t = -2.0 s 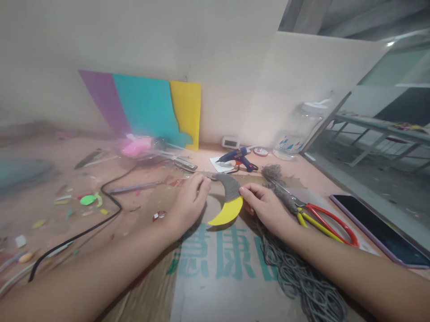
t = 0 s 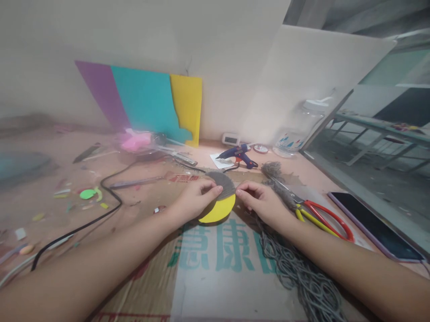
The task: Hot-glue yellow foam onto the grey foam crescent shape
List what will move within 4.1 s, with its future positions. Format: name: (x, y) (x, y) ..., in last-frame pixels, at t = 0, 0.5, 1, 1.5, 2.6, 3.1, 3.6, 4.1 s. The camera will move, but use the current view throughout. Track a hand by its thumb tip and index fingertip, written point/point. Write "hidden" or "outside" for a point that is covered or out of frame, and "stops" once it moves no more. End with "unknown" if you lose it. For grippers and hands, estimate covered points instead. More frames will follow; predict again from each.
grey and yellow foam crescent: (225, 197) (221, 191) (221, 191) (222, 191) (226, 179) (230, 185) (222, 185) (223, 186)
left hand: (223, 187)/(215, 200) (219, 183)/(212, 195) (219, 182)/(211, 194) (221, 184)/(214, 195) (222, 184)/(216, 184) (223, 186)/(218, 189) (219, 179)/(215, 187) (215, 176)/(209, 190)
right hand: (235, 192)/(237, 198) (250, 177)/(245, 172) (250, 181)/(248, 180) (241, 189)/(237, 179) (235, 201)/(236, 195) (244, 183)/(245, 183) (249, 189)/(243, 185) (272, 172)/(263, 176)

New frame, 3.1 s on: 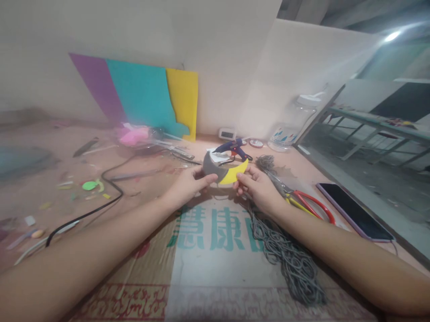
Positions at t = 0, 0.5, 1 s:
left hand: (217, 177)/(213, 180) (214, 170)/(210, 178) (210, 168)/(204, 180)
right hand: (237, 174)/(237, 174) (240, 178)/(236, 176) (261, 162)/(254, 167)

